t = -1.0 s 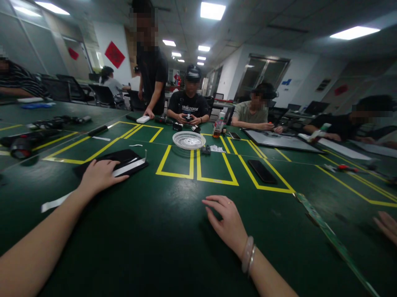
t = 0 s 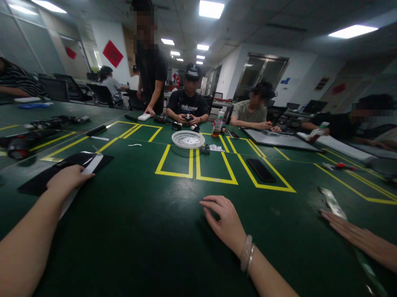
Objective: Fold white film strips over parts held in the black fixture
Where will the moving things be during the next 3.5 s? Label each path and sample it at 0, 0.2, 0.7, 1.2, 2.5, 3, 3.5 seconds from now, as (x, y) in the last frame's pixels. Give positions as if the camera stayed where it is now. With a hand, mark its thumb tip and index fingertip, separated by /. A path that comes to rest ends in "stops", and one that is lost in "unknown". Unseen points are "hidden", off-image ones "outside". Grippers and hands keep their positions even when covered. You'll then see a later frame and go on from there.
black glossy monitor base fixture: (67, 172) (67, 172) (67, 172) (67, 172) (184, 209) stops
white flat film strip: (79, 181) (90, 171) (170, 208) (177, 186) (233, 170) (167, 210) (167, 216)
left hand: (96, 171)/(84, 172) (108, 168)/(103, 164) (165, 211)/(177, 203) (153, 188)/(154, 170) (178, 239)/(188, 203) (177, 216)/(180, 211) (175, 222)/(179, 220)
right hand: (208, 208)/(200, 204) (207, 209)/(199, 203) (196, 222)/(193, 217) (207, 205)/(205, 198) (232, 187)/(231, 182) (202, 217)/(191, 212) (200, 225)/(189, 220)

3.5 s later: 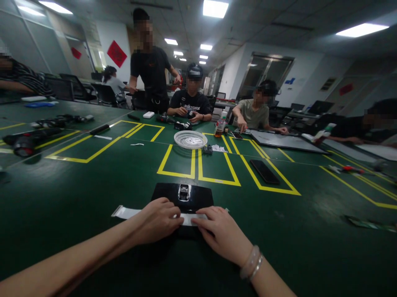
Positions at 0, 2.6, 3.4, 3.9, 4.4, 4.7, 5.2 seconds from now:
black glossy monitor base fixture: (183, 208) (183, 208) (183, 208) (39, 178) (49, 175) (132, 165) (186, 209)
white flat film strip: (169, 217) (66, 177) (175, 206) (175, 200) (202, 168) (235, 161) (229, 173)
left hand: (176, 223)/(181, 222) (84, 168)/(71, 169) (169, 211)/(182, 199) (88, 168)/(65, 170) (87, 172)/(68, 177) (139, 182)/(135, 162) (177, 237)/(189, 205)
right hand: (203, 227)/(191, 221) (211, 210)/(203, 202) (200, 222)/(196, 214) (205, 216)/(199, 210) (228, 191)/(227, 184) (238, 186)/(236, 184) (228, 194)/(225, 185)

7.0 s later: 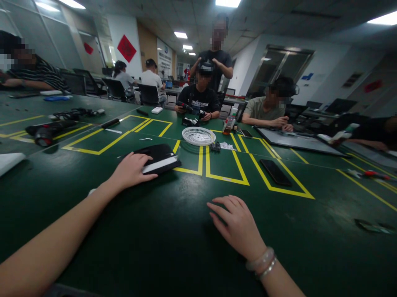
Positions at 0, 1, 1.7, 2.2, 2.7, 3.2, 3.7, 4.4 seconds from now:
black glossy monitor base fixture: (150, 161) (73, 164) (73, 164) (73, 164) (73, 164) (174, 178) (193, 202) (74, 163)
white flat film strip: (141, 172) (83, 176) (179, 199) (205, 172) (243, 184) (244, 181) (228, 169) (177, 207)
left hand: (156, 175)/(152, 162) (104, 163)/(88, 167) (173, 204)/(185, 191) (157, 174)/(154, 161) (100, 162)/(82, 162) (170, 197)/(174, 174) (185, 227)/(196, 203) (186, 224)/(195, 212)
right hand: (214, 213)/(208, 205) (217, 211)/(210, 206) (207, 219)/(203, 210) (234, 193)/(232, 189) (244, 189)/(238, 186) (246, 186)/(241, 183) (230, 196)/(226, 187) (209, 222)/(202, 217)

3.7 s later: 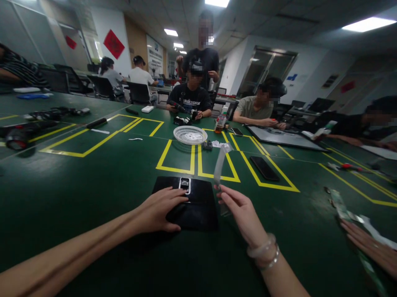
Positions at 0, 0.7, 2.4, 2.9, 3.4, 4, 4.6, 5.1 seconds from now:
black glossy monitor base fixture: (185, 202) (49, 167) (49, 167) (49, 167) (49, 167) (50, 167) (131, 159) (182, 205)
white flat film strip: (218, 167) (168, 209) (63, 172) (122, 162) (172, 199) (225, 168) (232, 179) (233, 175)
left hand: (177, 229)/(188, 203) (178, 226)/(187, 213) (87, 167)/(69, 174) (129, 164)/(131, 153) (161, 200)/(173, 188) (84, 165)/(61, 170) (137, 173)/(132, 154) (173, 232)/(186, 201)
right hand: (221, 195)/(217, 186) (200, 222)/(194, 217) (212, 205)/(205, 199) (208, 210)/(201, 203) (199, 217)/(196, 212) (234, 190)/(228, 185) (236, 191)/(233, 183) (237, 187)/(233, 180)

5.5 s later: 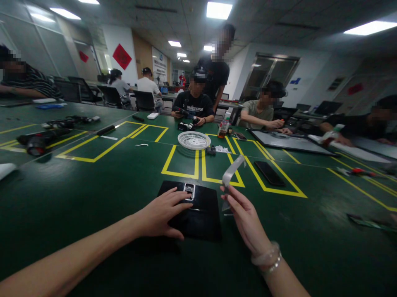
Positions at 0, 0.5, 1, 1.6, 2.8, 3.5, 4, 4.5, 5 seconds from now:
black glossy monitor base fixture: (188, 208) (188, 208) (188, 208) (176, 187) (75, 171) (75, 171) (75, 171) (76, 171) (108, 161)
white flat film strip: (229, 173) (172, 215) (172, 215) (162, 198) hidden (161, 189) (175, 203) (218, 168) (231, 181)
left hand: (180, 238)/(193, 205) (180, 226)/(182, 218) (181, 232)/(188, 219) (172, 208)/(176, 186) unknown
right hand: (227, 196)/(227, 184) (209, 226)/(193, 219) (204, 230)/(192, 220) (213, 215)/(203, 204) (211, 218)/(201, 209) (205, 224)/(200, 213) (204, 225)/(200, 221) (233, 192)/(229, 188) (234, 194)/(230, 188)

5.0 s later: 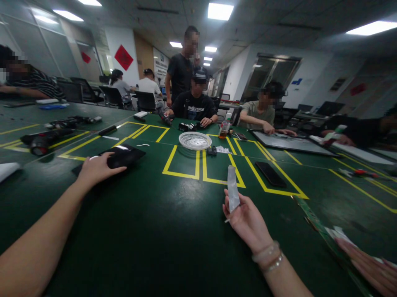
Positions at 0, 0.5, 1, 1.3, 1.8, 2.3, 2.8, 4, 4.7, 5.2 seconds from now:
black glossy monitor base fixture: (110, 161) (186, 205) (185, 204) (185, 204) (185, 204) (185, 205) (162, 177) (82, 170) stops
white flat film strip: (232, 181) (234, 180) (221, 171) (172, 211) (173, 211) (173, 211) (150, 187) (93, 172) (170, 204) (173, 201)
left hand: (125, 166)/(112, 154) (180, 233)/(192, 201) (185, 234)/(192, 214) (183, 227)/(186, 216) (181, 227)/(185, 216) (182, 231)/(188, 194) (165, 196)/(167, 173) (106, 174)/(101, 180) (166, 205)/(175, 193) (158, 190)/(162, 173)
right hand: (235, 194)/(231, 189) (239, 191)/(235, 185) (219, 205)/(215, 191) (214, 224)/(195, 216) (204, 226)/(195, 217) (206, 222)/(196, 206) (211, 216)/(203, 201) (210, 220)/(200, 207) (204, 229)/(194, 209) (209, 217)/(206, 198)

